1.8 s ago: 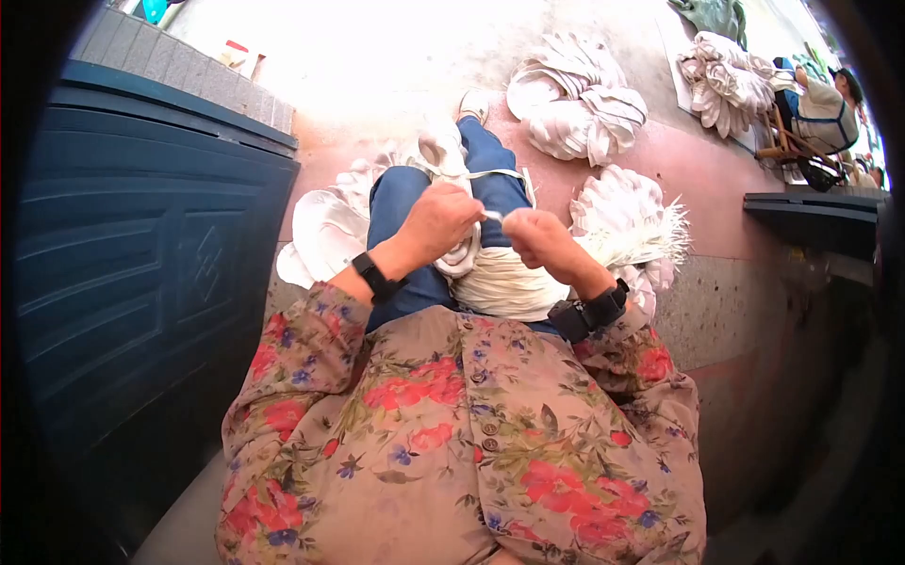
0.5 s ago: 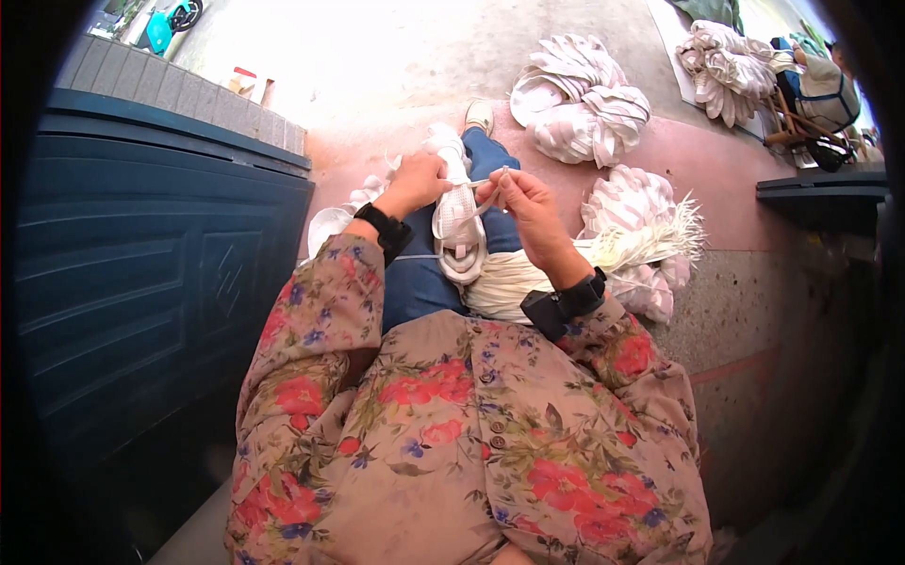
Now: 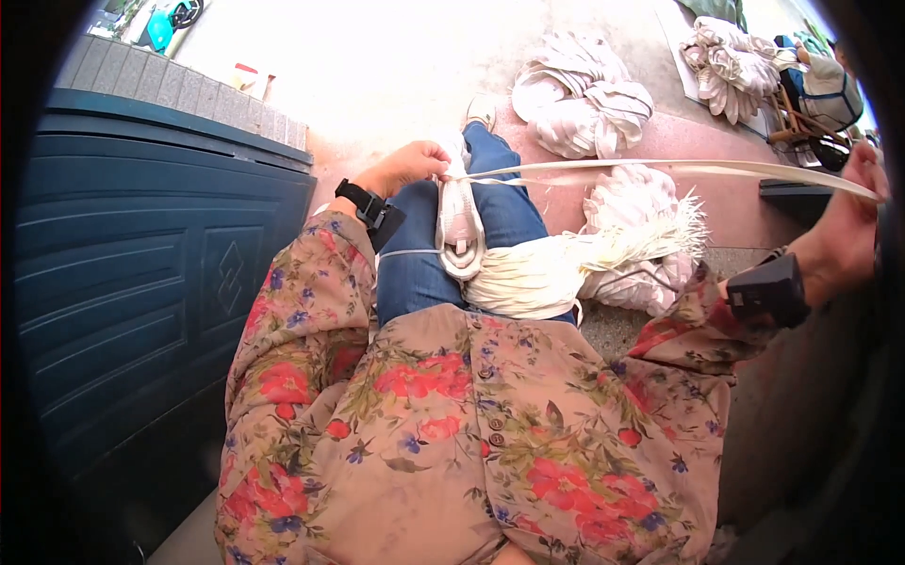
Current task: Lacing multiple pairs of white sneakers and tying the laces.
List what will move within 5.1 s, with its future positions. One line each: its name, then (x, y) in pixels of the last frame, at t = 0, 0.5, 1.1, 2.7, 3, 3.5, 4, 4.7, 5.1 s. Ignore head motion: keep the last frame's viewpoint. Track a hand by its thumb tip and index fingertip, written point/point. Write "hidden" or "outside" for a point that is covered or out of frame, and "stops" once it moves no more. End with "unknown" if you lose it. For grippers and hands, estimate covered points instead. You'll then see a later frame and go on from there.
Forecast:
flat white shoelace: (550, 161) (632, 145) (577, 162) (453, 183) (430, 187) (450, 181) (447, 183) (463, 176) (462, 173)
left hand: (447, 166)/(450, 167) (432, 170)/(436, 158) (430, 179)/(428, 174) (185, 147)/(179, 167) (199, 178)/(193, 191) (431, 199)/(431, 204) (422, 191)/(418, 196) (433, 188)/(437, 186) (448, 183)/(440, 185)

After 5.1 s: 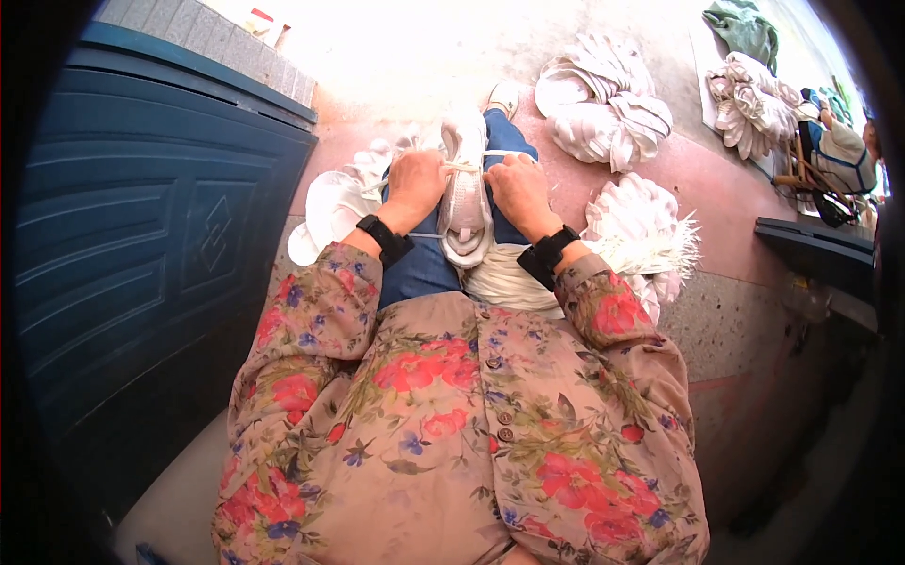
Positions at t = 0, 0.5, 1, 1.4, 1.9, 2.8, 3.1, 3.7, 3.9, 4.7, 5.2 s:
flat white shoelace: (464, 167) (466, 167) (483, 163) (485, 158) (479, 151) (477, 169) (468, 167) (455, 167) (451, 166) (481, 169) (632, 161)
left hand: (449, 175)/(439, 175) (443, 174)/(439, 173) (470, 161)/(458, 161) (475, 155)/(466, 154) (478, 152)/(473, 151) (459, 182)/(443, 171) (457, 188)/(445, 177) (451, 182)/(444, 168) (446, 179)/(444, 166) (445, 149)/(452, 126) (460, 174)/(463, 158)
right hand: (486, 178)/(495, 179) (494, 183)/(497, 184) (497, 181)/(494, 182) (493, 179)/(491, 179) (488, 179)/(487, 176) (533, 148)/(531, 151) (488, 190)/(499, 197) (462, 176)/(466, 173) (459, 180)/(466, 179) (539, 179)/(539, 194) unknown

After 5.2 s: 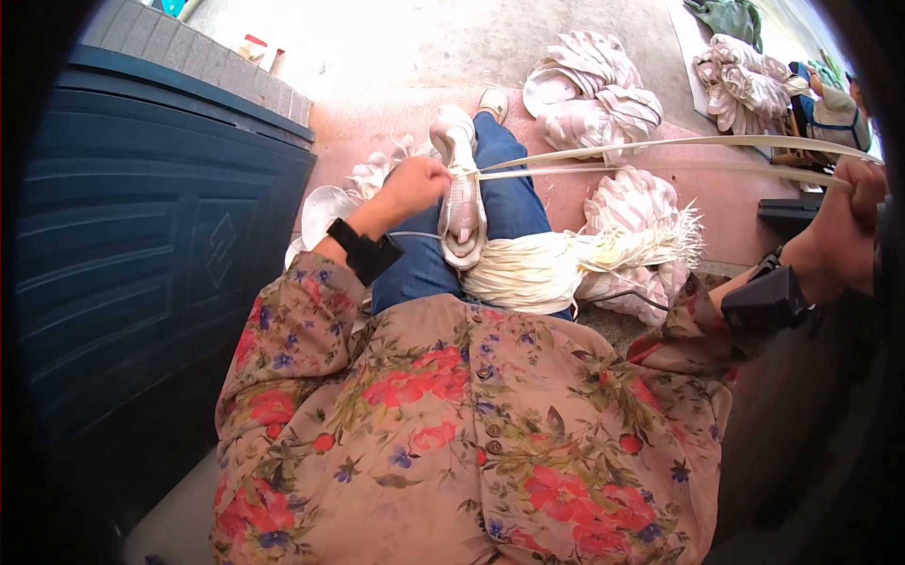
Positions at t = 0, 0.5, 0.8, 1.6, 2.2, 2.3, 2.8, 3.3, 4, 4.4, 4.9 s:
white sneaker: (460, 191) (454, 189) (454, 189) (455, 198) (454, 200) (454, 199) (455, 197) (454, 199) (455, 214) (455, 208) (459, 205)
flat white shoelace: (622, 153) (572, 148) (447, 175) (456, 177) (454, 178) (453, 179) (458, 179) (456, 180) (489, 179) (483, 168) (478, 154)
left hand: (449, 181)/(452, 166) (423, 154)/(431, 164) (206, 146)/(216, 149) (425, 190)/(425, 203) (423, 197)/(425, 204) (423, 196)/(424, 202) (439, 187)/(436, 191) (432, 202)/(423, 194) (468, 182)/(472, 170) (469, 177)/(464, 171) (474, 152)/(472, 140)

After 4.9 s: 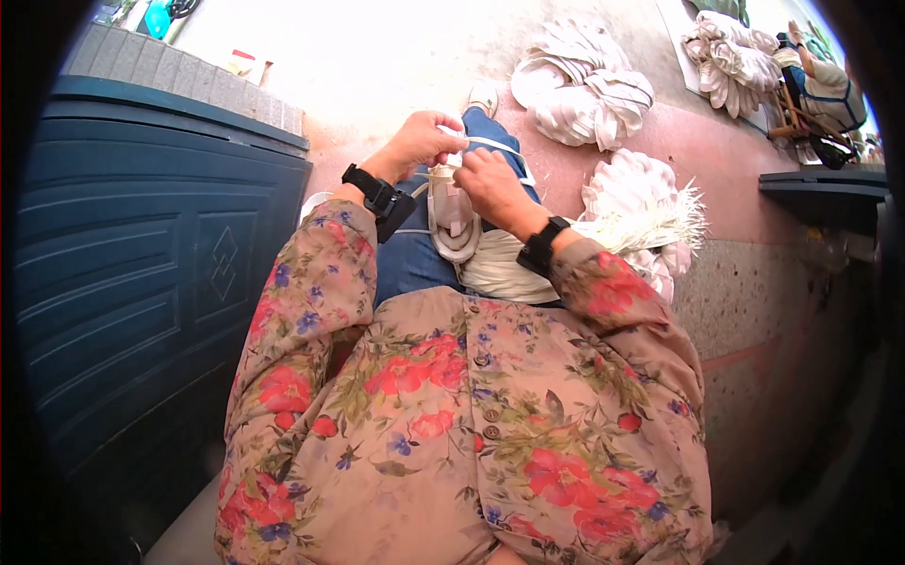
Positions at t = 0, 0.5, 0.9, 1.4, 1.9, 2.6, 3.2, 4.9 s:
flat white shoelace: (467, 143) (595, 138) (472, 171) (454, 170) (441, 172) (568, 165) (399, 169) (450, 177)
left hand: (463, 141)/(461, 130) (449, 148)/(452, 136) (417, 172)/(421, 152) (425, 178)/(421, 181) (395, 171)/(393, 168) (449, 180)/(448, 183) (199, 95)/(211, 94) (441, 189)/(442, 194)

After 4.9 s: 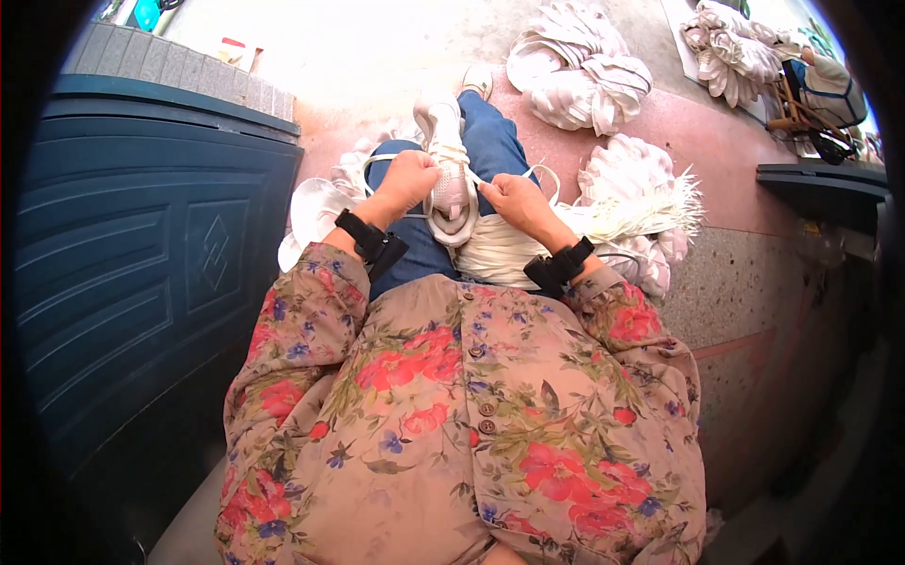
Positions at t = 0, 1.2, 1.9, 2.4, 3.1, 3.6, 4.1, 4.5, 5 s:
left hand: (440, 170)/(441, 175) (447, 170)/(438, 172) (448, 172)/(439, 174) (452, 173)/(447, 178) (345, 12)/(357, 13) (275, 3)/outside (384, 141)/(379, 114) (424, 168)/(423, 140) (428, 169)/(424, 141)
right hand: (484, 185)/(497, 198) (488, 184)/(494, 186) (479, 184)/(476, 165) (464, 165)/(468, 150) (510, 157)/(516, 166) (460, 167)/(463, 168) (453, 169)/(453, 173) (450, 168)/(451, 174) (460, 163)/(454, 157)

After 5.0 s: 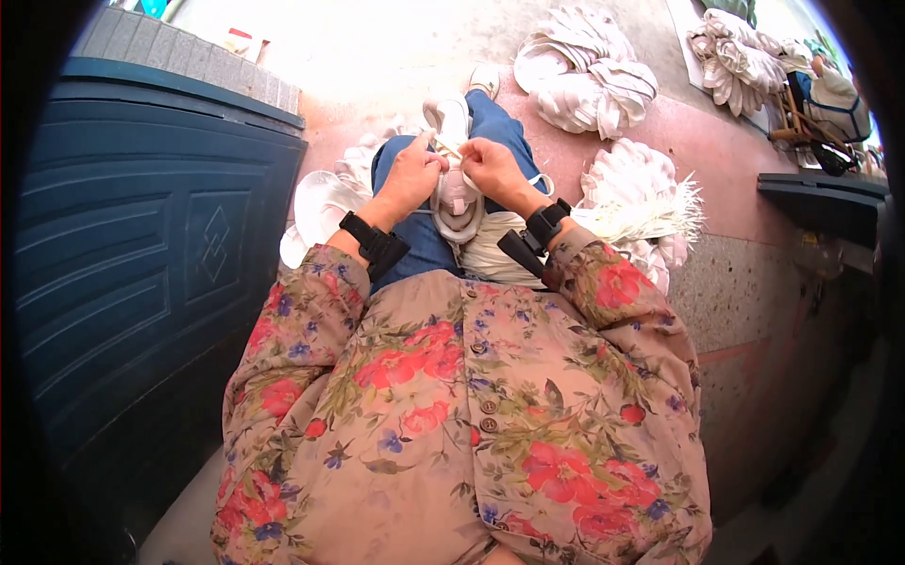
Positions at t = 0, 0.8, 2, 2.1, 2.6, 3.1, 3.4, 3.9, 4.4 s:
flat white shoelace: (448, 148) (425, 162) (449, 154) (454, 157) (449, 157) (451, 155) (452, 153) (453, 154) (454, 162)
left hand: (435, 164)/(433, 136) (304, 157)/(291, 135) (434, 170)/(424, 171) (440, 176)/(431, 175) (411, 172)/(411, 172) (436, 171)/(431, 186) (437, 169)/(430, 169) (431, 184)/(428, 185) (381, 152)/(395, 144)
right hand: (468, 160)/(462, 153) (464, 146)/(465, 146) (473, 177)/(481, 176) (471, 175)/(481, 174) (481, 144)/(483, 153) (469, 170)/(464, 155) (468, 193)/(478, 205) (470, 182)/(482, 175) (552, 116)/(536, 111)

